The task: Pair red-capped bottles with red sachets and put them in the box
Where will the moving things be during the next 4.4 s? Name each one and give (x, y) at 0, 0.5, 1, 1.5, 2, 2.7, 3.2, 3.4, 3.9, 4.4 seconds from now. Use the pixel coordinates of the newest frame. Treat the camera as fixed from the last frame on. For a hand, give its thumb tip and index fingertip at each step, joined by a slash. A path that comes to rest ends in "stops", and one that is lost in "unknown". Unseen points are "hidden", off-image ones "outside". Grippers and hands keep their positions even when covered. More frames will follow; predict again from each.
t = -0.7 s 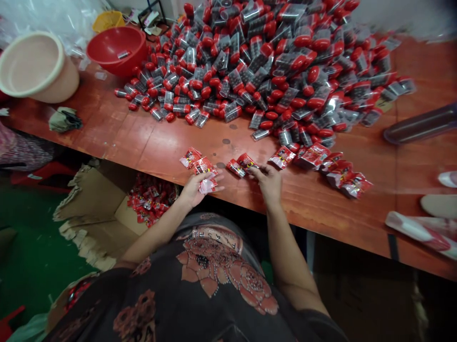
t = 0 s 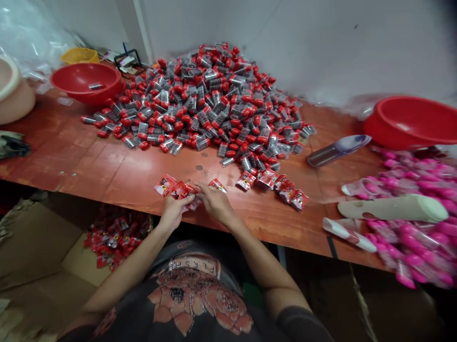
bunch of red sachets: (184, 193) (182, 195) (177, 198) (181, 200) (180, 199) (177, 195) (177, 195) (175, 196) stops
red-capped bottle: (223, 149) (222, 163) (214, 175) (205, 195) (203, 197) (202, 201) (199, 205) (196, 204) (195, 203) (197, 199)
left hand: (196, 196)/(191, 190) (186, 188)/(184, 186) (183, 188)/(181, 187) (185, 189)/(185, 189) (186, 189)/(184, 189) (187, 191)/(183, 190) (198, 204)/(189, 196) (196, 206)/(189, 189) (195, 201)/(187, 197) (197, 202)/(190, 194)
right hand: (201, 194)/(194, 184) (218, 166)/(223, 161) (216, 180)/(216, 168) (209, 201)/(209, 188) (208, 202)/(207, 189) (204, 208)/(204, 195) (201, 214)/(202, 200) (201, 215)/(201, 203) stops

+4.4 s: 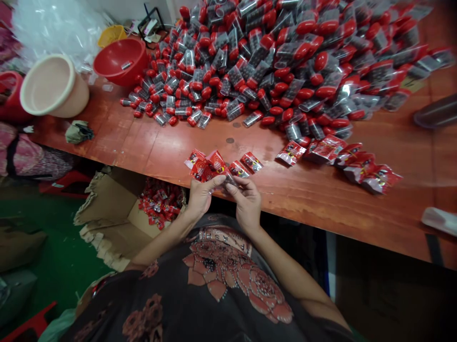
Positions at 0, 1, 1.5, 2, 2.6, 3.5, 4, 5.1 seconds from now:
left hand: (224, 176)/(216, 167) (218, 174)/(212, 171) (220, 176)/(213, 169) (228, 182)/(221, 179) (225, 176)/(222, 173) (227, 184)/(221, 179) (217, 177)/(212, 173) (219, 166)/(215, 163)
right hand: (228, 186)/(232, 179) (231, 186)/(236, 181) (228, 186)/(231, 179) (225, 189)/(231, 177) (229, 187)/(229, 173) (226, 189)/(229, 174) (228, 188)/(227, 177) (229, 172)/(229, 162)

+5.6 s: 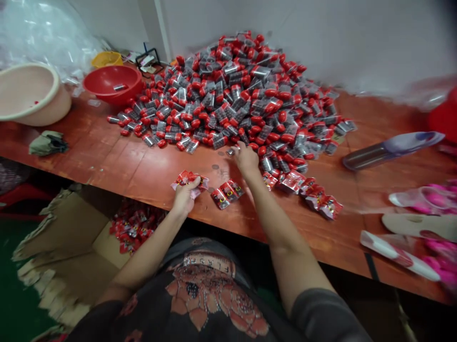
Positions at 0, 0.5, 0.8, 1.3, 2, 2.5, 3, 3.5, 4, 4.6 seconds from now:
bunch of red sachets: (193, 182) (186, 187) (187, 192) (185, 191) (185, 189) (185, 191) (182, 197) (182, 198) stops
red-capped bottle: (234, 151) (218, 171) (210, 193) (209, 199) (209, 204) (208, 201) (203, 201) stops
left hand: (201, 178)/(195, 176) (192, 180)/(189, 180) (195, 183)/(192, 182) (196, 187)/(191, 183) (202, 191)/(194, 186) (207, 197)/(200, 192) (205, 200)/(198, 195) (202, 204)/(193, 189) (207, 205)/(198, 189) (207, 205)/(202, 198)
right hand: (232, 149)/(235, 147) (218, 178)/(219, 163) (212, 198)/(210, 183) (213, 205)/(209, 189) (211, 209)/(207, 196) (214, 205)/(215, 192) (210, 209)/(210, 198) (207, 213)/(206, 203) (209, 217)/(207, 207) (211, 216)/(210, 205)

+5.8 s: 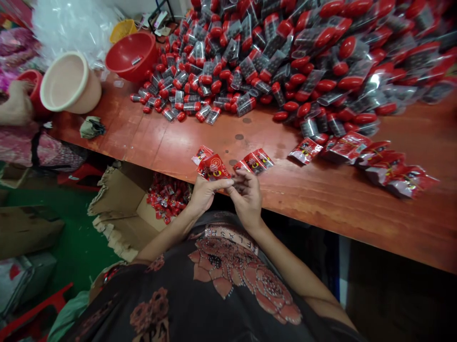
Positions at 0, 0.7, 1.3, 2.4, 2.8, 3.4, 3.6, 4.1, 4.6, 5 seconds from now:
bunch of red sachets: (207, 168) (203, 164) (212, 173) (202, 156) (200, 159) (205, 164) stops
red-capped bottle: (224, 175) (224, 168) (230, 172) (234, 170) (234, 170) hidden hidden hidden hidden hidden
red-capped bottle: (244, 105) (244, 105) (244, 105) (244, 105) (245, 114) (231, 161) (232, 164) (235, 170) (233, 170) (229, 171)
left hand: (233, 182)/(225, 176) (222, 165)/(219, 163) (227, 172)/(226, 168) (209, 146)/(207, 148) (205, 149)/(202, 149) (214, 154)/(212, 156) (216, 157)/(214, 158) (218, 159)/(214, 158) (220, 164)/(216, 155) (226, 173)/(218, 159)
right hand: (227, 185)/(235, 171) (232, 182)/(234, 169) (236, 178)/(236, 168) (223, 131)/(224, 128) (244, 117)/(246, 110) (225, 164)/(229, 155) (227, 165)/(233, 159) (229, 171)/(233, 164) stops

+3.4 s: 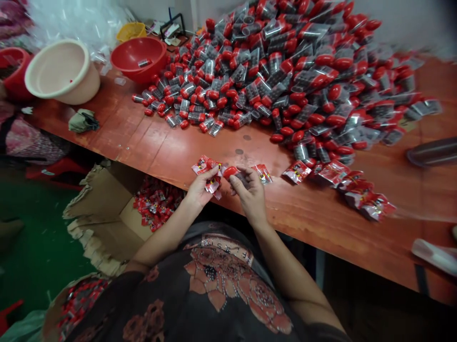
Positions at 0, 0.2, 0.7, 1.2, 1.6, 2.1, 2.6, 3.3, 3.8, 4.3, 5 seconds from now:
bunch of red sachets: (210, 175) (212, 176) (210, 175) (209, 173) (210, 176) (209, 176) (213, 178) (222, 187) (220, 181) (206, 168) (196, 169)
red-capped bottle: (236, 175) (237, 178) (240, 184) (238, 184) (234, 185) (230, 182) (231, 184) (239, 183) (238, 187) stops
left hand: (220, 166)/(217, 167) (223, 169)/(220, 170) (227, 172)/(222, 170) (229, 177)/(223, 168) (233, 187)/(224, 171) (231, 183)/(222, 177) (237, 189)/(228, 181) (240, 187)/(235, 186) (232, 181)/(229, 172) (213, 161)/(208, 156) (201, 157)/(201, 159)
right hand: (232, 177)/(236, 169) (234, 179)/(239, 173) (237, 185)/(240, 178) (234, 187)/(238, 180) (234, 186)/(235, 177) (230, 192)/(233, 175) (236, 195)/(235, 179) (241, 190)/(243, 184) (237, 188)/(238, 177) (221, 147)/(216, 144) (210, 133)/(215, 127)

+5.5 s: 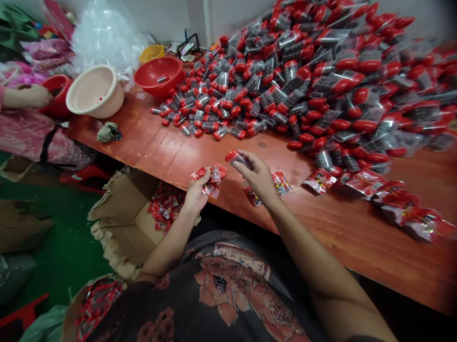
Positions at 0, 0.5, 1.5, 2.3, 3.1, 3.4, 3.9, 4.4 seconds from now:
bunch of red sachets: (210, 179) (220, 182) (219, 181) (230, 184) (232, 187) (233, 190) (235, 193) (230, 187)
red-capped bottle: (236, 159) (250, 182) (251, 190) (257, 196) (253, 190) (253, 189) (254, 190) (251, 194)
left hand: (211, 170)/(210, 169) (226, 174)/(223, 172) (232, 177)/(227, 173) (250, 191)/(241, 182) (255, 192)/(248, 186) (258, 194)/(251, 187) (255, 193)/(246, 188) (252, 190)/(241, 183)
right hand: (235, 162)/(234, 151) (249, 186)/(249, 172) (249, 195)/(249, 181) (255, 203)/(258, 193) (257, 199)/(261, 192) (258, 202)/(264, 187) (258, 203)/(262, 192) (253, 206)/(256, 194)

